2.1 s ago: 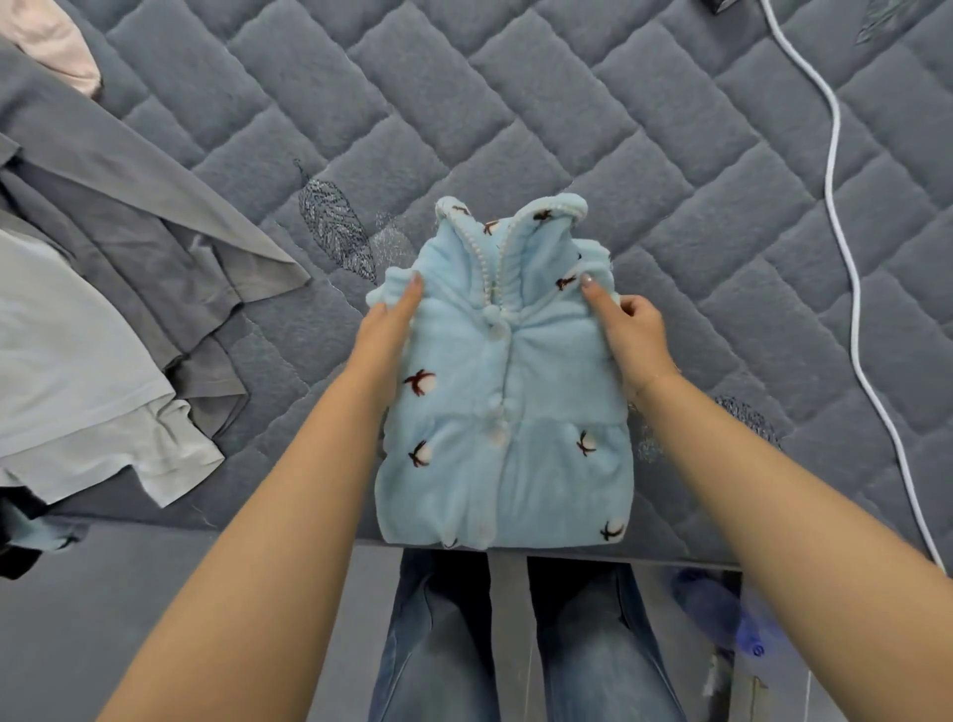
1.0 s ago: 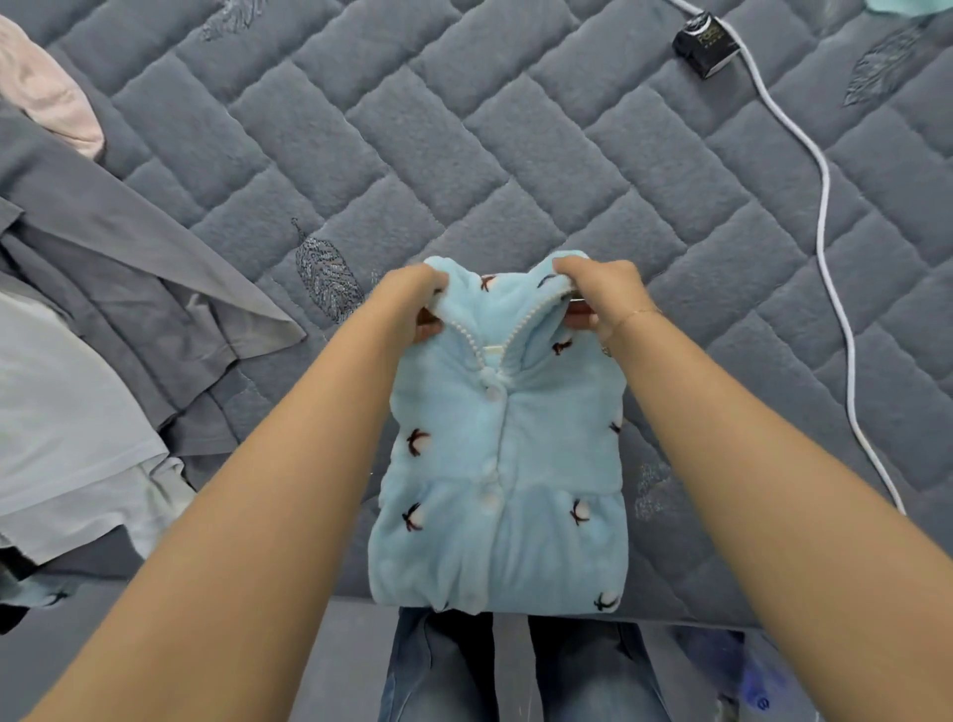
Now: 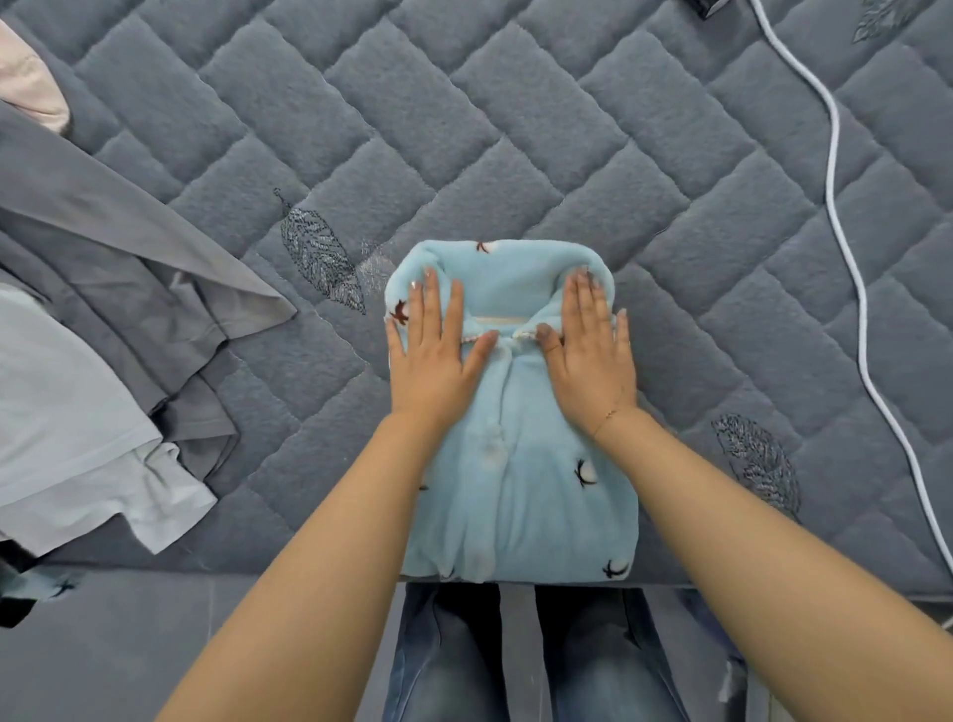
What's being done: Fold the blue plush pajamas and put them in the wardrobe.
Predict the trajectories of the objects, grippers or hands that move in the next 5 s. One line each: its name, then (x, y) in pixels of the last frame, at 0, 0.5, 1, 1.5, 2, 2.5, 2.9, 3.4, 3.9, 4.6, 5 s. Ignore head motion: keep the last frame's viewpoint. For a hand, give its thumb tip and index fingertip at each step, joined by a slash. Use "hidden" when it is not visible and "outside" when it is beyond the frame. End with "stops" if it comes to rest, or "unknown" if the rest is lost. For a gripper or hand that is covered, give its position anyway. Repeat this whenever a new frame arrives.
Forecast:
light blue plush pajama top: (511, 421) (505, 414) (530, 469) hidden hidden hidden hidden hidden hidden hidden hidden
left hand: (488, 335)/(453, 281) (430, 420)/(411, 421) (456, 506)/(463, 476) unknown
right hand: (545, 326)/(576, 278) (601, 441)/(607, 423) (593, 447)/(574, 408) unknown

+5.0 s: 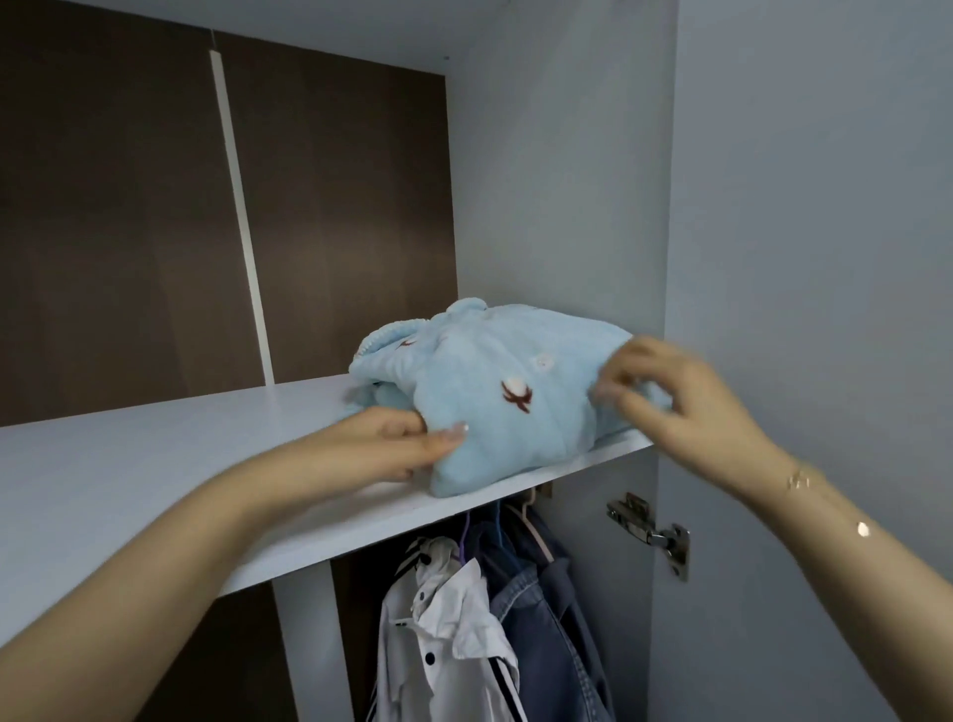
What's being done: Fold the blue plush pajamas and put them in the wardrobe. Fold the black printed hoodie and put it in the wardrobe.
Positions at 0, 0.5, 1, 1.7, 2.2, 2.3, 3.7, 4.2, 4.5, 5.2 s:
light blue plush pajama top: (506, 392) (493, 397) (506, 394) (509, 399) (495, 413) (495, 413) hidden hidden hidden hidden
left hand: (472, 429)/(471, 465) (347, 392)/(349, 408) (351, 352)/(417, 363) (491, 379)/(494, 356) (563, 463)/(537, 358) (639, 570)/(602, 431) unknown
right hand: (596, 388)/(595, 400) (477, 342)/(459, 324) (491, 335)/(473, 310) (545, 343)/(527, 347) (705, 458)/(710, 363) (835, 598)/(851, 447) unknown

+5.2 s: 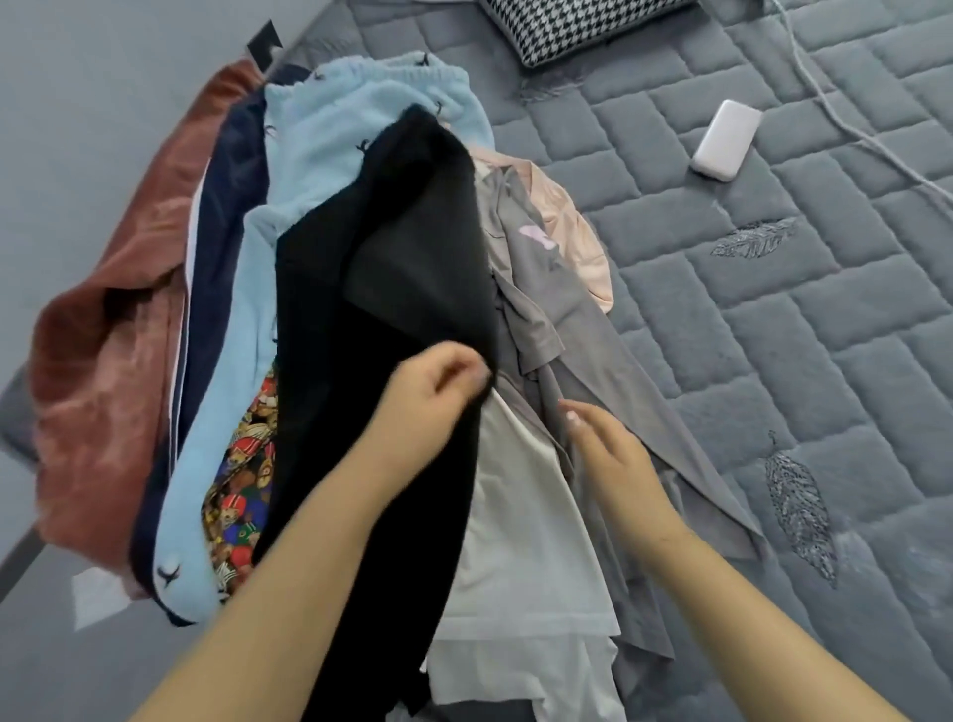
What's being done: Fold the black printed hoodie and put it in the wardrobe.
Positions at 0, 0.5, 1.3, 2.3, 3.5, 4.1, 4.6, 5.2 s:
black hoodie with colorful bear print: (372, 402) (417, 457) (489, 492) outside hidden hidden hidden hidden
left hand: (482, 374)/(489, 378) (407, 308)/(352, 278) (611, 335)/(596, 278) outside unknown
right hand: (572, 413)/(552, 402) (544, 397)/(530, 408) (679, 457)/(654, 456) outside unknown

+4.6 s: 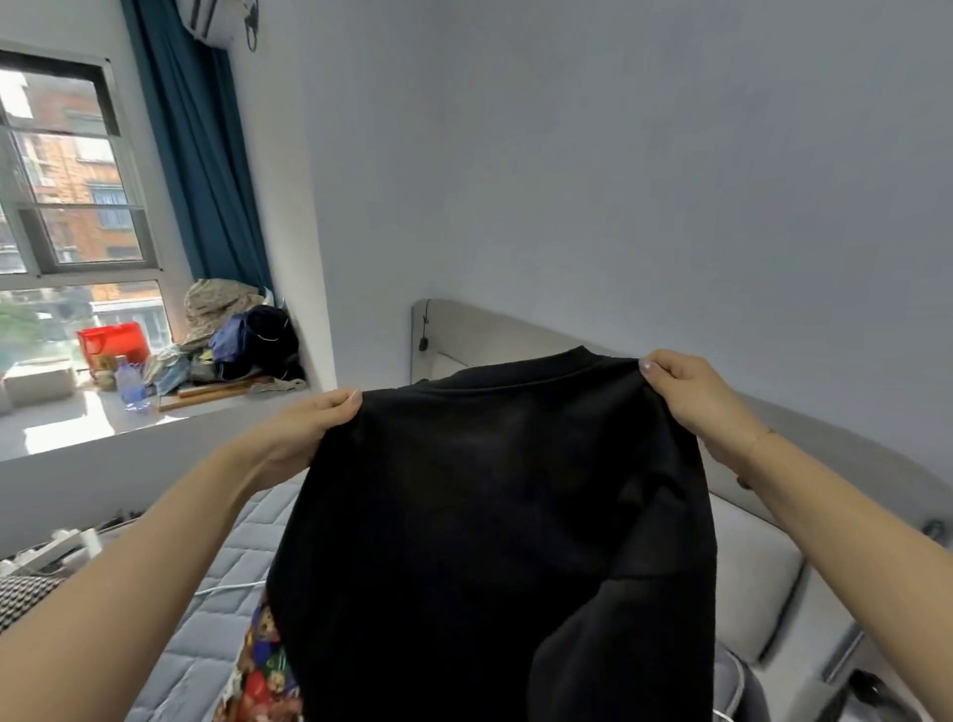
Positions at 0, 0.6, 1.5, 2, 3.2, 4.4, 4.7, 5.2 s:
black hoodie with colorful bear print: (499, 558) (431, 553) (568, 626) (558, 668) outside (546, 673) (515, 662) (501, 684)
left hand: (366, 397)/(393, 409) (305, 359)/(316, 360) (532, 524)/(529, 527) (585, 615)/(573, 595) outside outside outside outside
right hand: (637, 359)/(646, 393) (526, 462)/(495, 471) (637, 585)/(631, 586) (639, 626)/(641, 611) outside (661, 631)/(657, 635) (583, 588)/(582, 590) (569, 673)/(558, 643)

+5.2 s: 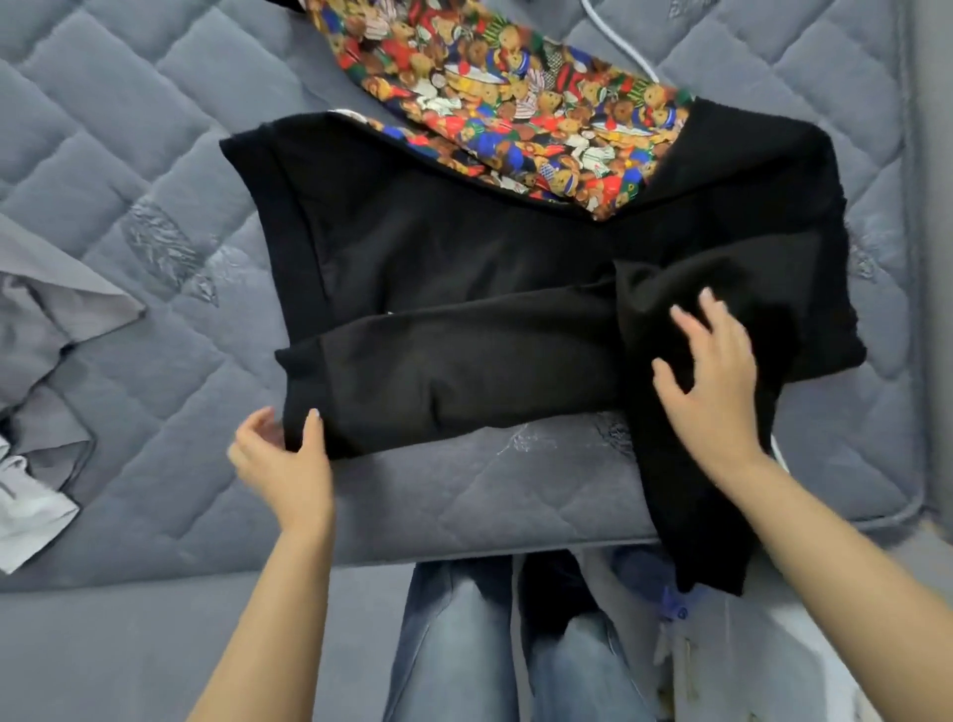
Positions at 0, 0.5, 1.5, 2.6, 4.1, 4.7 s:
black hoodie with colorful bear print: (543, 283) (515, 268) (541, 275) (556, 268) stops
left hand: (313, 410)/(277, 410) (268, 412)/(273, 417) (555, 383)/(537, 334) (473, 337)/(502, 362) (381, 353)/(343, 290) (420, 289)/(414, 271)
right hand: (659, 363)/(682, 312) (545, 423)/(505, 355) (737, 449)/(748, 453) (679, 288)/(652, 309) (552, 379)/(541, 342) (625, 304)/(620, 271)

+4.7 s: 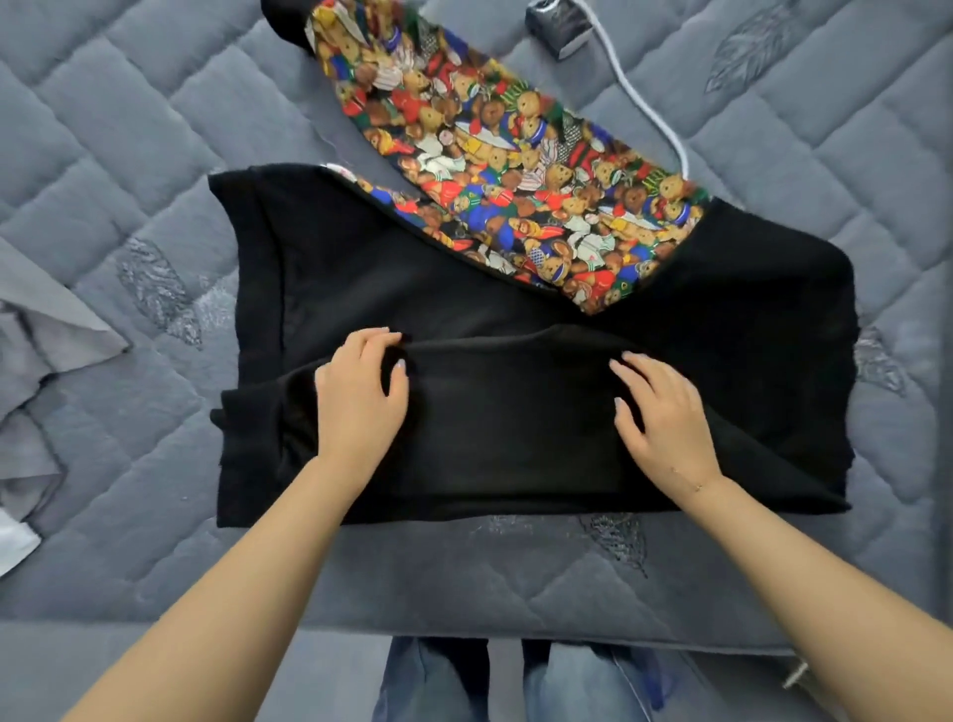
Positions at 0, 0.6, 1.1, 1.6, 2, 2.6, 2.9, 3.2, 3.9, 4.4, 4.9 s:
black hoodie with colorful bear print: (543, 357) (544, 339) (534, 396) (531, 400) (505, 399) (524, 397) (546, 396) stops
left hand: (402, 362)/(399, 340) (398, 194)/(404, 196) (402, 426)/(411, 431) (514, 372)/(479, 374) (553, 334)/(538, 339) (553, 360)/(537, 353) (525, 268)/(519, 265) (444, 326)/(441, 299) (297, 419)/(286, 419) (465, 370)/(452, 315) (331, 341)/(293, 302)
right hand: (620, 396)/(619, 358) (591, 210)/(594, 212) (658, 405)/(657, 388) (736, 403)/(718, 368) (713, 328)/(716, 279) (726, 391)/(710, 338) (615, 427)/(626, 369) (584, 437)/(582, 365) (609, 485)/(585, 424) (538, 368)/(532, 321) (642, 372)/(671, 328)

